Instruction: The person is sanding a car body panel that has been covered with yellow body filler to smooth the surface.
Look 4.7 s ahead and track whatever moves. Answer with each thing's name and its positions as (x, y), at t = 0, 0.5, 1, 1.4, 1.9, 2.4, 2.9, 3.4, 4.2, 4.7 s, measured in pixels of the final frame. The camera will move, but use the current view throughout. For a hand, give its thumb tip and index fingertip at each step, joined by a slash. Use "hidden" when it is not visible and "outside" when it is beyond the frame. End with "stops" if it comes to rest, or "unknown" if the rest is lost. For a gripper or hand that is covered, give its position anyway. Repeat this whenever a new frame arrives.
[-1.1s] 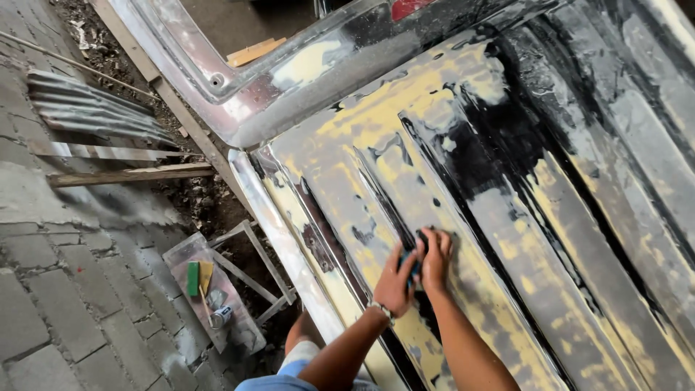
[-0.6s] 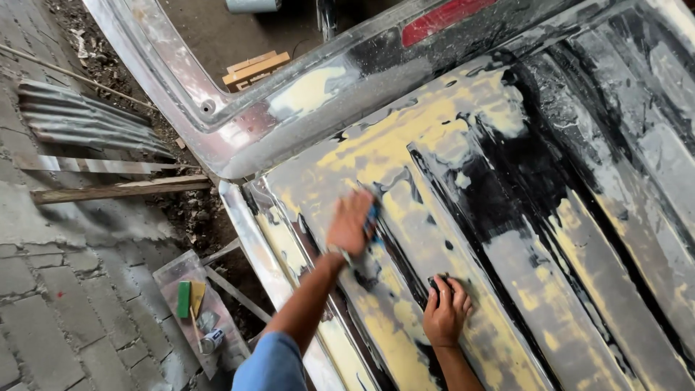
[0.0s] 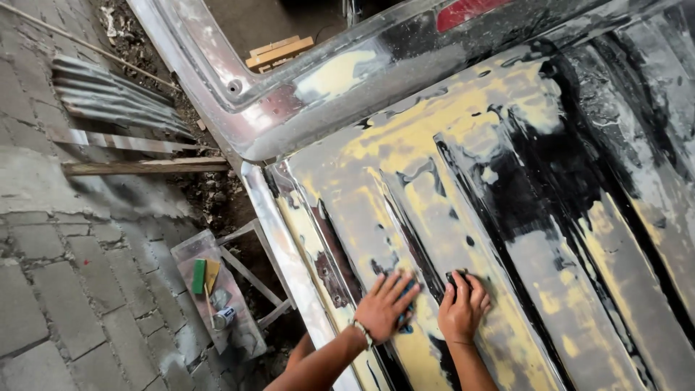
blue cloth rag: (404, 302) (324, 193) (445, 216) (337, 177) (485, 199) (426, 133) (492, 116) (407, 162) stops
black sanding block: (456, 280) (453, 283) (444, 254) (445, 252) (491, 216) (508, 176) (506, 175) (507, 175) (491, 163) (503, 124)
left hand: (410, 309)/(419, 276) (323, 191)/(324, 160) (444, 212)/(444, 184) (331, 176)/(332, 150) (489, 201)/(492, 174) (422, 129)/(429, 106) (478, 128)/(491, 105) (478, 177)/(481, 146) (464, 171)/(465, 144) (460, 170)/(463, 143)
right hand: (449, 284)/(455, 273) (447, 285)/(453, 274) (439, 261)/(447, 250) (436, 255)/(443, 244) (475, 223)/(484, 211) (500, 176)/(510, 168) (499, 174)/(512, 167) (502, 173)/(512, 166) (479, 164)/(486, 152) (486, 138)/(487, 133)

